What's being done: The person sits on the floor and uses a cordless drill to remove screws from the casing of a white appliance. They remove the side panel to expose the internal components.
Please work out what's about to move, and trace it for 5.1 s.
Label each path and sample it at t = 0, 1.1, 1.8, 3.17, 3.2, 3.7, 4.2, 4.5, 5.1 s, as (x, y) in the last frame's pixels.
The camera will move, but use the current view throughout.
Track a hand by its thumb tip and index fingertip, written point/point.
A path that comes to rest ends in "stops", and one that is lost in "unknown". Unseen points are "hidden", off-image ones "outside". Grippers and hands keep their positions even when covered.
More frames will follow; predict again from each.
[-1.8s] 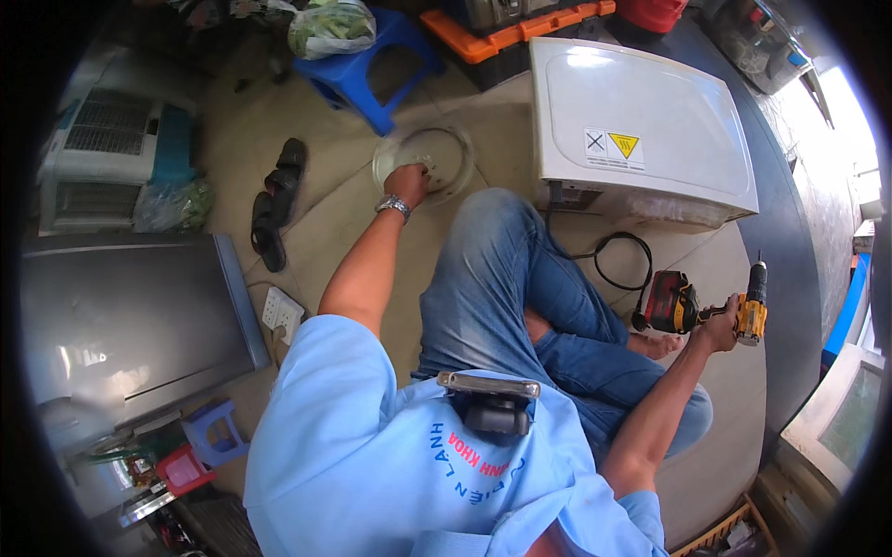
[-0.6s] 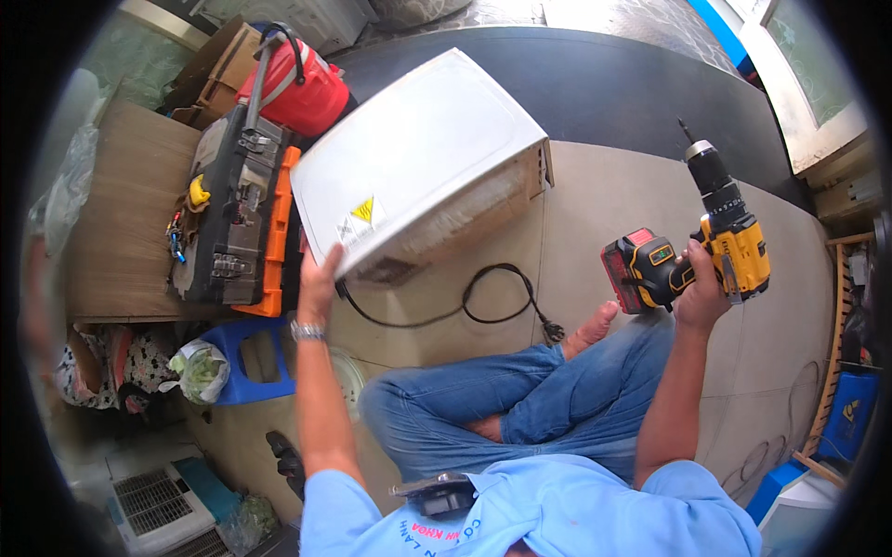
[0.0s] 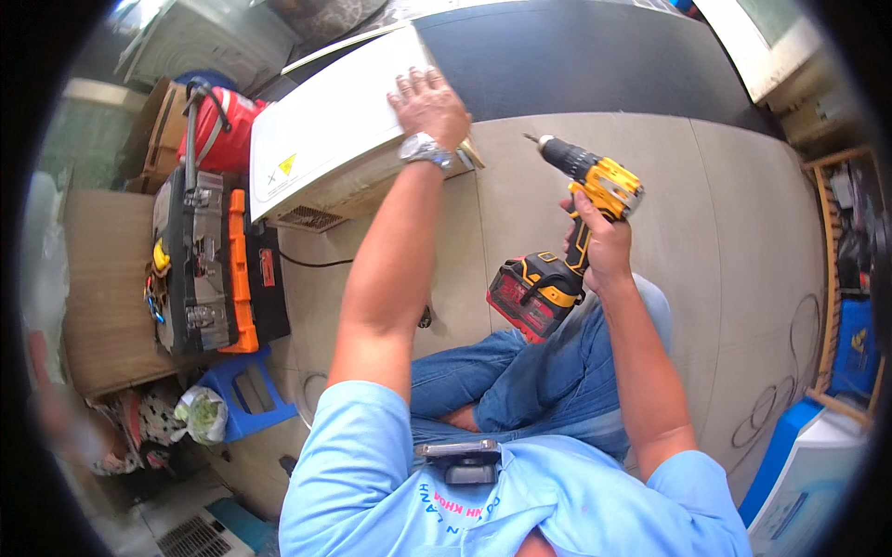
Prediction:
yellow and black cordless drill: (578, 237) (497, 326) (595, 278) (688, 283) stops
microwave oven body: (360, 146) (357, 237) (356, 216) (378, 187) (378, 187) (387, 165) (379, 185) (396, 187) (400, 194)
white microwave outer cover with warning sticker: (348, 123) (336, 221) (335, 199) (357, 159) (357, 159) (370, 137) (366, 160) (386, 167) (387, 171)
left hand: (452, 100)/(432, 70) (344, 302)/(341, 267) (394, 298)/(385, 299) (412, 257)/(408, 248) (374, 252)/(370, 244) (251, 200)/(267, 194) (298, 256)/(295, 237) (358, 300)/(318, 275) (355, 284)/(314, 275)
right hand: (579, 194)/(576, 195) (494, 287)/(492, 292) (605, 227)/(609, 216) (706, 267)/(728, 253) (716, 271)/(742, 260) (480, 208)/(518, 152) (493, 188)/(495, 154) (528, 164)/(522, 141) (526, 164)/(522, 144)

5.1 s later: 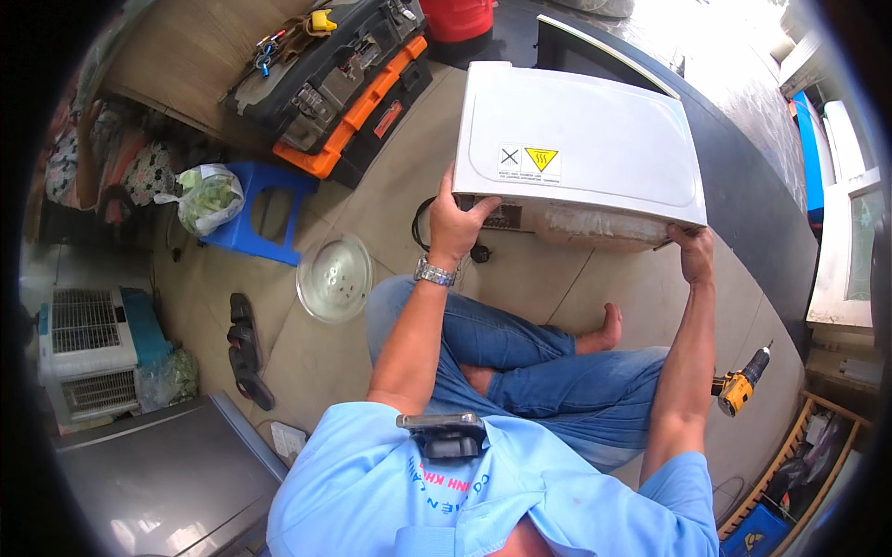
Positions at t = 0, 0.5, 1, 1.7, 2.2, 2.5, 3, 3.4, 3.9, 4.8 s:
microwave oven body: (578, 167) (577, 181) (586, 198) (594, 191) (606, 195) (606, 201) (600, 220) (597, 223) stops
white microwave outer cover with warning sticker: (578, 142) (578, 148) (593, 161) (604, 145) (619, 152) (614, 152) (607, 171) (603, 173) (599, 178) (612, 178)
left hand: (499, 199)/(462, 162) (495, 205)/(455, 184) (467, 188)/(478, 200) (486, 192)/(492, 202) (493, 185)/(495, 188) (490, 180)/(504, 196) (488, 198)/(499, 219) (483, 200)/(488, 224) (478, 204)/(488, 227) (485, 201)/(501, 217)
right hand: (669, 228)/(673, 212) (675, 231)/(684, 218) (702, 237)/(709, 217) (713, 234)/(717, 218) (718, 241)/(722, 223) (713, 235)/(719, 218) (712, 254)/(717, 237) (707, 258)/(712, 241) (705, 256)/(711, 240) (554, 271)/(577, 260)

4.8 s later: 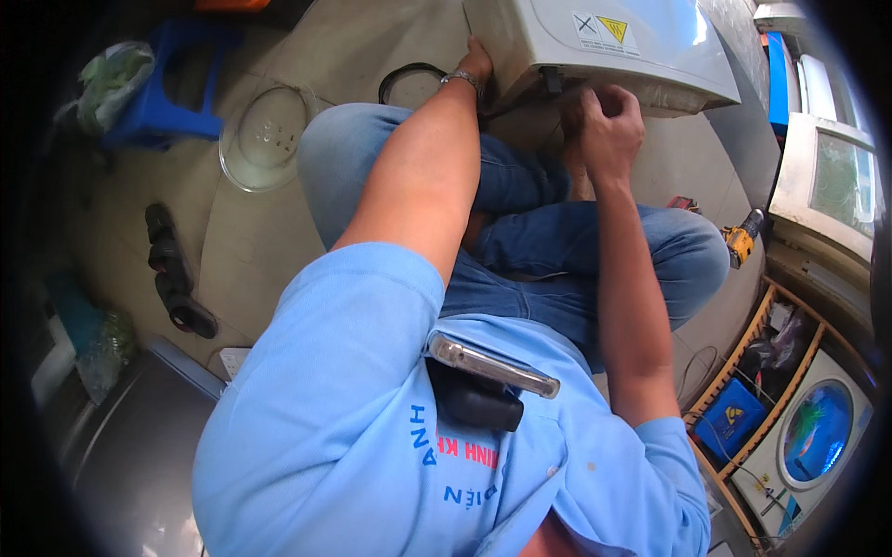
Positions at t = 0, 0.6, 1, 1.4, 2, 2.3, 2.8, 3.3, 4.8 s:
microwave oven body: (606, 70) (614, 68) (656, 87) stops
white microwave outer cover with warning sticker: (613, 39) (618, 37) (630, 31) (647, 27) (673, 27) (675, 32) (660, 35) (681, 70) (785, 168)
left hand: (472, 37)/(481, 60) (492, 54)/(494, 89) (486, 81)/(496, 105) (507, 64)/(525, 81) (531, 51)/(509, 16) (538, 38)/outside (556, 45)/outside (563, 71)/(571, 22) outside
right hand: (585, 95)/(605, 91) (661, 115)/(685, 118) (726, 124)/(730, 111) (743, 103)/(744, 99) (748, 90)/(747, 89) (749, 113)/(750, 110) (756, 132)/(757, 124) (764, 193)/(764, 194) (800, 262)/(796, 260)

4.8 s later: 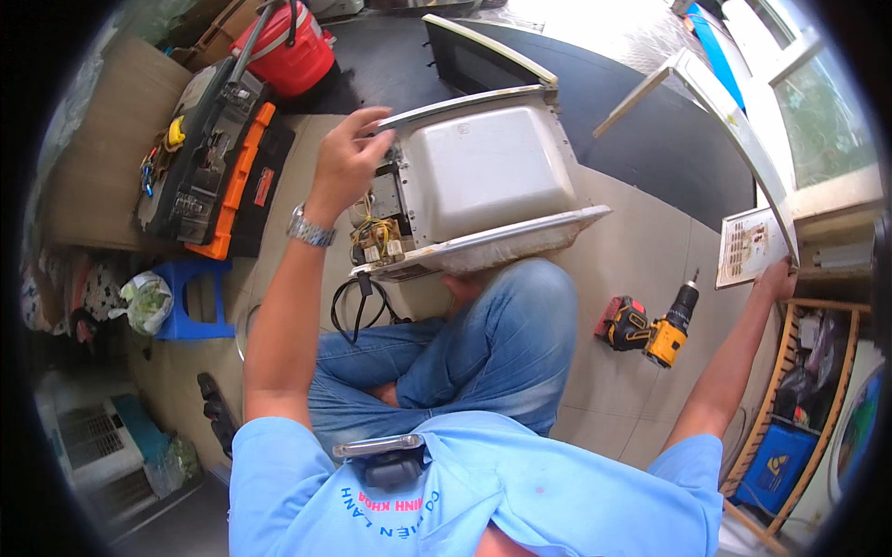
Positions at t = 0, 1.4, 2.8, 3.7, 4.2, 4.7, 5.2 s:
microwave oven body: (471, 181) (427, 187) (387, 180) (405, 172) (413, 173) (398, 180) (373, 239)
white microwave outer cover with warning sticker: (732, 153) (512, 16) (515, 48) (515, 48) (515, 48) (515, 48) hidden
left hand: (391, 132)/(389, 112) (310, 191)/(305, 195) (311, 219)/(316, 199) (335, 233)/(353, 232) (338, 237)/(353, 232) (329, 243)/(341, 233) (282, 283)/(304, 267)
right hand: (789, 255)/(786, 255) (579, 67)/(598, 61) (435, 101)/(441, 104) (497, 214)/(497, 202) (473, 242)/(468, 219) (466, 236)/(453, 222) (473, 236)/(478, 232)

